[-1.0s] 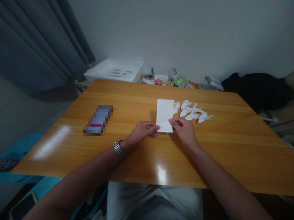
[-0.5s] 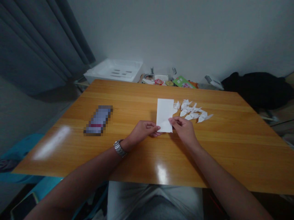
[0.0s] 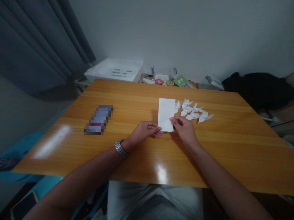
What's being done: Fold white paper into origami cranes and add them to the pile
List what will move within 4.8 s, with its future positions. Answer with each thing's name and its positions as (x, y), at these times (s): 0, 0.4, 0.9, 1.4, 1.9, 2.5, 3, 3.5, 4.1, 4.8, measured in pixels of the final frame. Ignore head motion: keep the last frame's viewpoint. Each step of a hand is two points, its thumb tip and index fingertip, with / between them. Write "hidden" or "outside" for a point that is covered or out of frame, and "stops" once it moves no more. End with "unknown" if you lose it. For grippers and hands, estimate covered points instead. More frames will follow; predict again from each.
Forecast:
folded white paper sheet: (166, 115) (164, 123) (164, 125) (160, 122) (161, 121) (161, 122) (160, 122) (160, 122) (160, 120) (160, 125)
left hand: (162, 129)/(161, 131) (157, 121)/(156, 125) (159, 140)/(163, 129) (159, 139)/(161, 126) (159, 138)/(161, 126) (158, 138)/(160, 126) (149, 138)/(152, 126) (148, 138)/(148, 126) (161, 137)/(162, 126) (157, 138)/(158, 127)
right hand: (171, 119)/(170, 122) (170, 122)/(169, 124) (170, 121)/(167, 121) (159, 135)/(160, 121) (161, 140)/(160, 125) (169, 140)/(170, 126) (169, 139)/(170, 126) (169, 139)/(169, 126) (167, 140)/(166, 129) (167, 134)/(161, 129)

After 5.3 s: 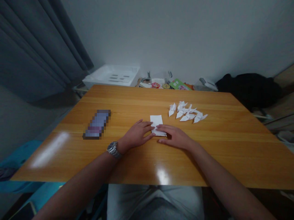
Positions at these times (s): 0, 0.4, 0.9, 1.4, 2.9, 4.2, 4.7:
left hand: (154, 135)/(156, 129) (154, 139)/(155, 130) (153, 132)/(154, 130) (154, 131)/(153, 131) (155, 132)/(154, 123) (153, 125)/(152, 121) (154, 125)/(154, 124)
right hand: (159, 142)/(156, 130) (162, 137)/(157, 133) (162, 132)/(159, 131) (162, 128)/(161, 126) (160, 130)/(159, 123) (161, 124)/(162, 128) (160, 125)/(161, 125)

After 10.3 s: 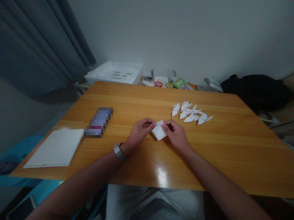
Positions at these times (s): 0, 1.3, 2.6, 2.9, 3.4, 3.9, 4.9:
folded white paper sheet: (159, 130) (162, 129) (158, 130) (155, 133) stops
right hand: (163, 125)/(162, 127) (166, 122)/(165, 125) (164, 123)/(164, 127) (160, 128)/(159, 129) (161, 128)/(160, 130) (160, 131)/(157, 132) (161, 130)/(159, 132)

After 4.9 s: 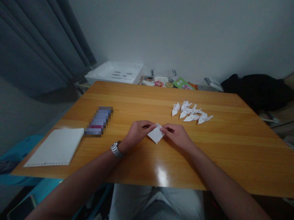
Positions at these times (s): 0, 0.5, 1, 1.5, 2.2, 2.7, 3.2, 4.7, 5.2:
folded white paper sheet: (156, 134) (159, 131) (160, 128) (161, 126) (162, 130) (161, 131) (159, 130) (158, 132) (157, 132)
left hand: (157, 126)/(157, 128) (156, 125)/(156, 127) (155, 123)/(155, 126) (154, 124)/(153, 130) (157, 136)/(160, 126) (159, 137)/(160, 125) (157, 136)/(158, 127) (156, 139)/(158, 127) (156, 134)/(158, 129)
right hand: (161, 129)/(159, 131) (164, 126)/(162, 128) (166, 124)/(164, 126) (168, 123)/(165, 125) (167, 126)/(164, 127) (162, 130)/(158, 122) (162, 133)/(159, 122) (164, 138)/(159, 129) (164, 135)/(161, 132)

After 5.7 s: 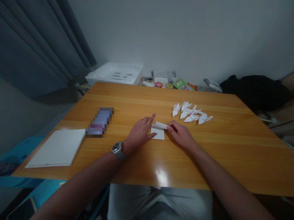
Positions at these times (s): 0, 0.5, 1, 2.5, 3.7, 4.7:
folded white paper sheet: (158, 130) (162, 127) (160, 129) (153, 129) stops
stack of white loose-leaf paper: (58, 148) (58, 148) (58, 148) (72, 148) (90, 121) (139, 105)
left hand: (155, 133)/(156, 116) (154, 132)/(163, 129) (152, 134)/(161, 130) (65, 146)/(55, 149) (83, 118)/(80, 117) (136, 125)/(136, 116)
right hand: (168, 127)/(167, 129) (173, 123)/(173, 126) (165, 132)/(161, 125) (81, 142)/(90, 129) (108, 112)/(111, 111) (148, 101)/(148, 101)

